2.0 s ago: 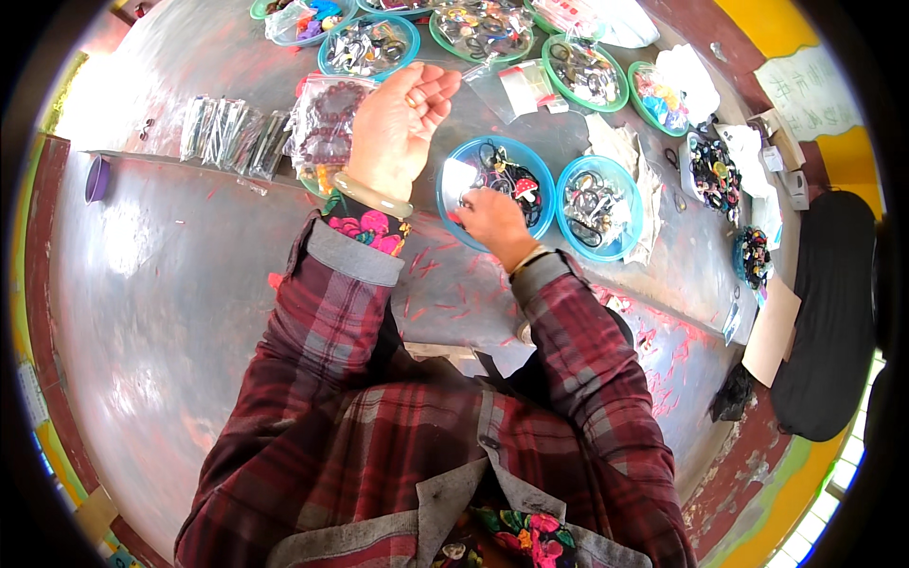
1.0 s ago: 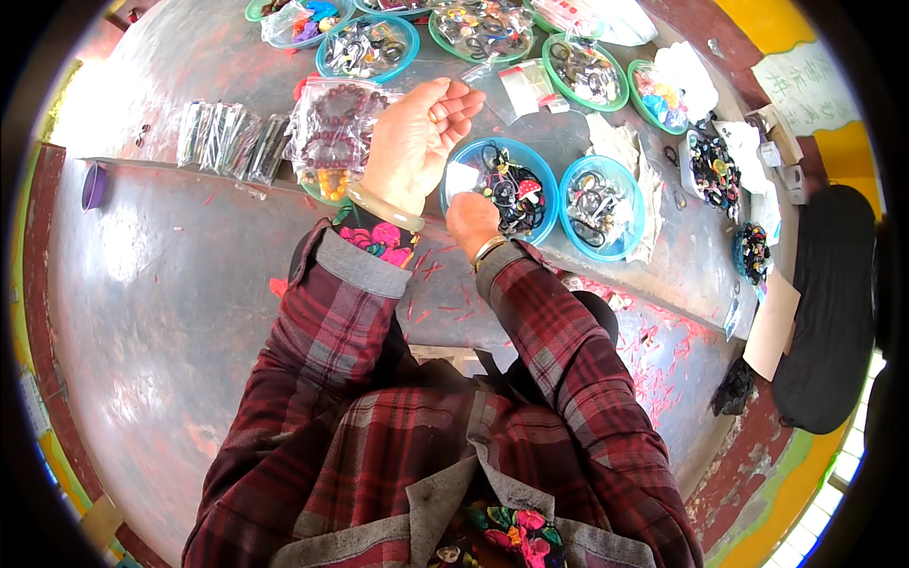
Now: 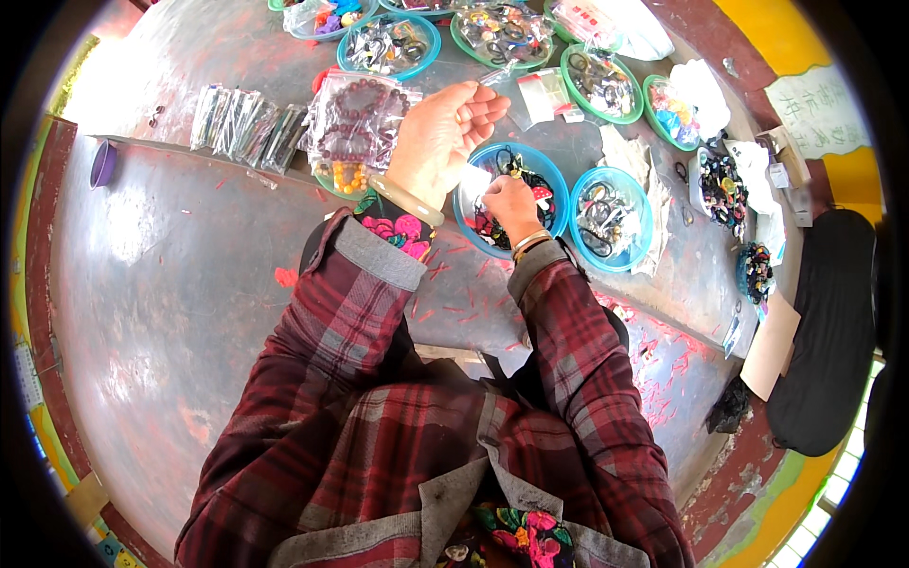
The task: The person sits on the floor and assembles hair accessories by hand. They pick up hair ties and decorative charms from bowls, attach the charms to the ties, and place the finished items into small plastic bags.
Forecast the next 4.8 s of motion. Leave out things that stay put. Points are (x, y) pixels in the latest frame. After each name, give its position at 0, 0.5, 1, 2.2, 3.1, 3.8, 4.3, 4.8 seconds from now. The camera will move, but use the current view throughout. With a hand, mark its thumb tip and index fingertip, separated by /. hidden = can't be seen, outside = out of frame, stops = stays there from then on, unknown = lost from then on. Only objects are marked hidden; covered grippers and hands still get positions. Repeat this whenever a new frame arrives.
small clear zip bag with red strip: (496, 82) (527, 165) (564, 180) (573, 147) (565, 143) stops
left hand: (469, 85)/(485, 94) (530, 170)/(527, 151) (568, 194)/(571, 173) (558, 154)/(564, 156) (556, 152)/(557, 155) (555, 153)/(549, 157) (555, 152)/(556, 151) (551, 147)/(554, 147)
right hand: (489, 196)/(490, 197) (553, 184)/(547, 175) (593, 197)/(588, 189) (584, 181)/(581, 178) (572, 178)/(570, 169) stops

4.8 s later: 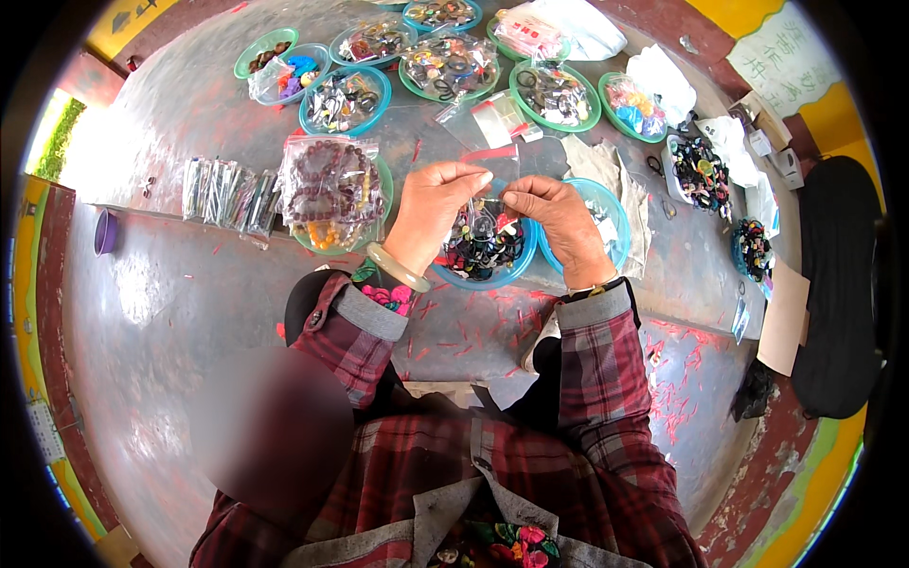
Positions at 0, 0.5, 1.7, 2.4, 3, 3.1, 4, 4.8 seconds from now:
small clear zip bag with red strip: (493, 173) (508, 163) (496, 161) (494, 164) (508, 191) (505, 195) (502, 212) (506, 197)
left hand: (483, 178)/(489, 176) (490, 181)/(498, 178) (491, 184)/(498, 173) (490, 184)/(497, 175) (498, 204)/(493, 198) (499, 205)/(495, 199) (487, 182)/(494, 184) (491, 185)/(500, 181)
right hand: (507, 198)/(504, 196) (522, 183)/(518, 184) (508, 206)/(508, 205) (505, 209)/(508, 201) (515, 195)/(514, 177) (516, 197)/(514, 182) (537, 193)/(526, 196) (538, 189)/(519, 194)

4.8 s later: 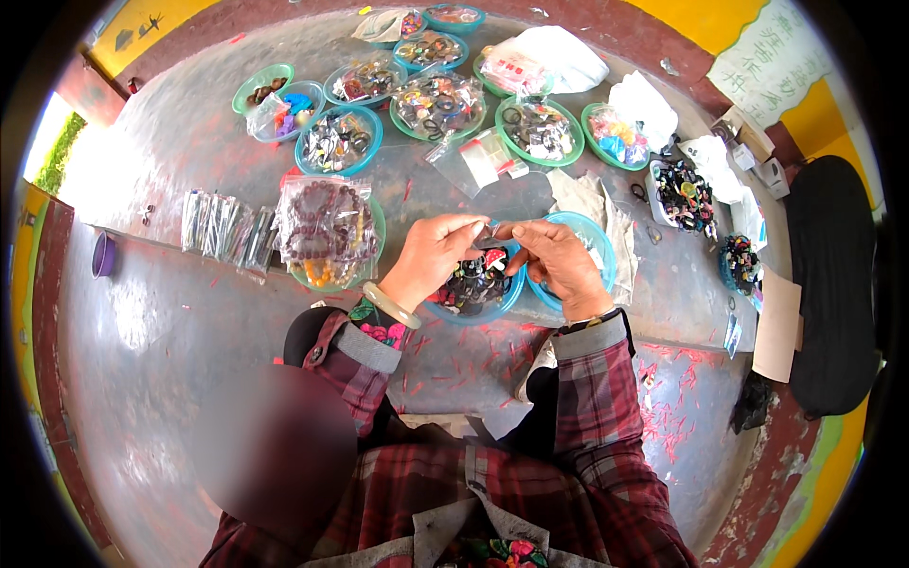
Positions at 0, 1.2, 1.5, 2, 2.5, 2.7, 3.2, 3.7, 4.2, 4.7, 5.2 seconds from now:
small clear zip bag with red strip: (491, 236) (478, 235) (465, 215) (473, 214) (472, 214) (472, 215) (473, 212) (479, 217) (489, 245) (493, 255) (495, 260)
black hair tie with red polka-dot charm: (494, 257) (494, 257) (494, 257) (494, 257) (494, 259) (492, 260) (503, 247) (552, 206) (507, 226) (503, 240) (501, 248)
left hand: (477, 225)/(486, 220) (471, 229)/(472, 223) (453, 213)/(453, 210) (457, 209)/(458, 206) (458, 207)/(457, 212) (460, 210)/(459, 210) (458, 205)/(458, 211) (462, 214)/(461, 219) (484, 239)/(481, 233) (485, 243)/(493, 235) (489, 240)/(497, 246)
right hand: (521, 227)/(504, 232) (488, 260)/(480, 250) (523, 224)/(517, 207) (509, 252)/(509, 247) (500, 256)/(502, 250) (498, 261)/(499, 253) (509, 247)/(509, 247) (570, 205)/(567, 196) (530, 229)/(525, 219) (521, 238)/(514, 228) (518, 246)/(507, 237)

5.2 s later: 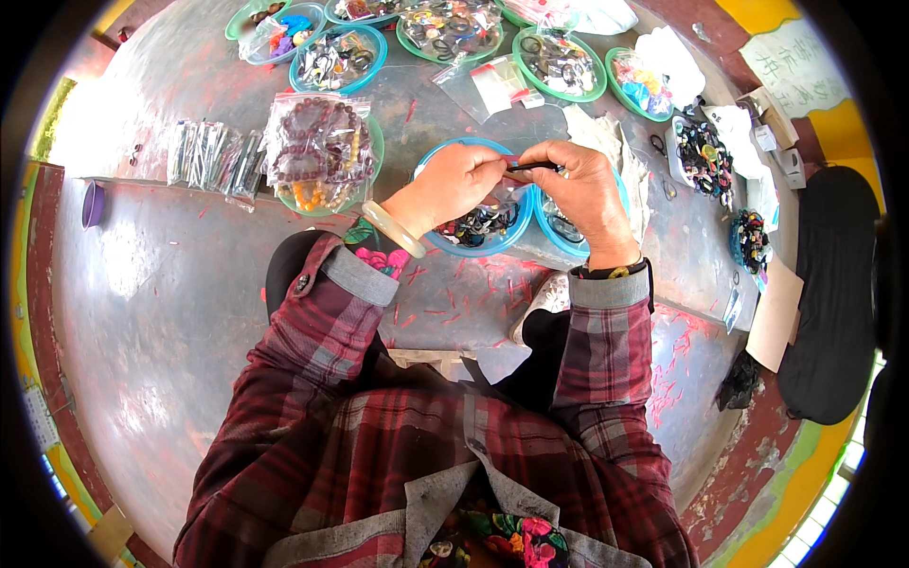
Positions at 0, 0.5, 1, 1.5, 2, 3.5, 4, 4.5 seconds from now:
small clear zip bag with red strip: (507, 187) (507, 188) (507, 180) (499, 146) (495, 135) (513, 147) (510, 147) (497, 134)
black hair tie with red polka-dot charm: (517, 173) (510, 183) (497, 200) (505, 177) (495, 169) (509, 175) (509, 172) (506, 168)
left hand: (502, 164)/(510, 172) (503, 163)/(511, 176) (504, 157)/(515, 169) (454, 112)/(486, 125) (480, 130)/(495, 137) (489, 135)/(500, 136) (487, 129)/(502, 133) (463, 113)/(480, 118)
right hand: (535, 173)/(524, 162) (525, 177)/(523, 165) (539, 158)/(537, 149) (514, 170)/(508, 174) (509, 168)/(505, 173) (534, 137)/(529, 136) (537, 135)/(530, 138) (511, 154)/(508, 159)

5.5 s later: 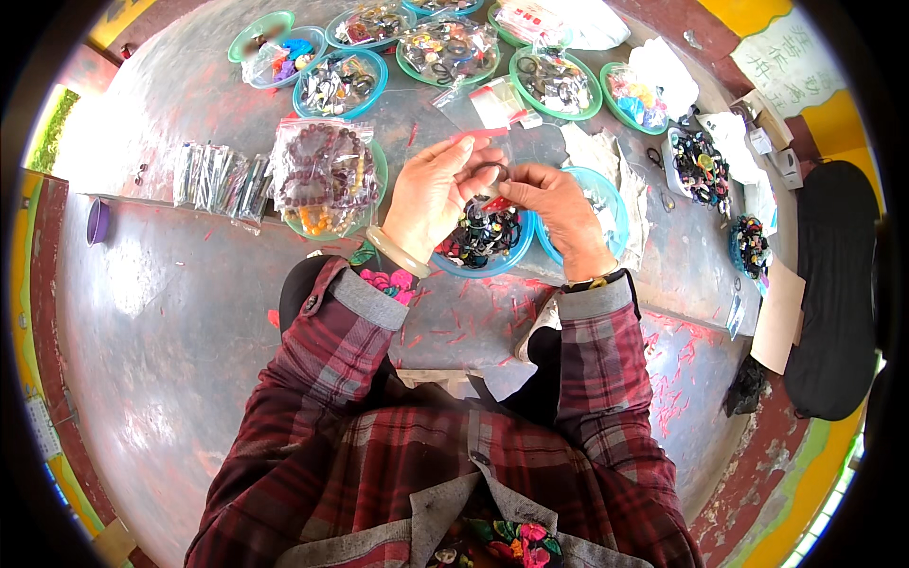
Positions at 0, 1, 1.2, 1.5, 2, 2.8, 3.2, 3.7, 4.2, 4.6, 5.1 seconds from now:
small clear zip bag with red strip: (487, 163) (515, 174) (516, 175) (512, 168) (500, 184) stops
left hand: (465, 141)/(485, 142) (501, 165)/(519, 164) (501, 165)/(519, 166) (495, 164)/(511, 162) (492, 181)/(508, 176) (496, 189)/(507, 180) (497, 192)/(509, 182) (501, 186)/(506, 180) (498, 174)/(503, 175) (495, 186)/(507, 171) (496, 187)/(506, 170)
right hand: (505, 181)/(504, 180) (543, 153)/(536, 162) (545, 153)/(538, 161) (541, 158)/(541, 151) (512, 177)/(511, 166) (511, 181)/(515, 174) (512, 186)/(514, 179) (516, 181)/(514, 175) stops

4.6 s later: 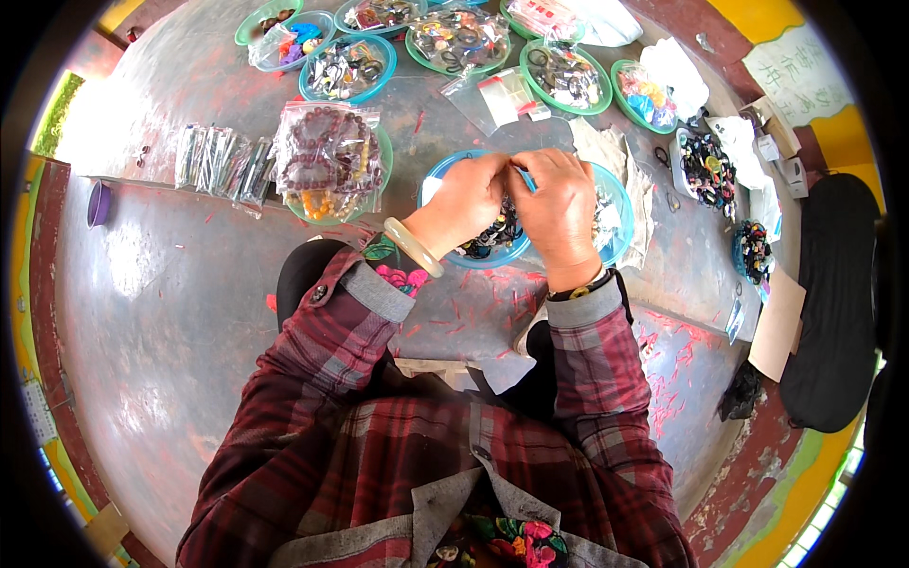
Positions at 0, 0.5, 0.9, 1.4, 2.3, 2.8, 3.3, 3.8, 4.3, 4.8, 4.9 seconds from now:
small clear zip bag with red strip: (507, 179) (507, 182) (510, 182) (509, 183) (511, 177) (507, 170) (504, 170) (505, 168) (512, 166) stops
left hand: (502, 176)/(515, 162) (503, 176)/(514, 160) (507, 179)/(519, 162) (505, 179)/(515, 168) (505, 169)/(514, 158) (502, 159)/(508, 158) (502, 155)/(510, 155) (499, 149)/(511, 152) (500, 146)/(516, 152) (493, 141)/(508, 146) (492, 141)/(507, 147)
right hand: (518, 169)/(522, 165) (520, 169)/(522, 162) (523, 167)/(524, 164) (523, 168)/(523, 166) (521, 165)/(521, 162) (518, 163)/(516, 160) (517, 164)/(516, 159) (518, 164)/(519, 159) (528, 166)/(529, 159) (540, 168)/(542, 167) (544, 170)/(546, 168)

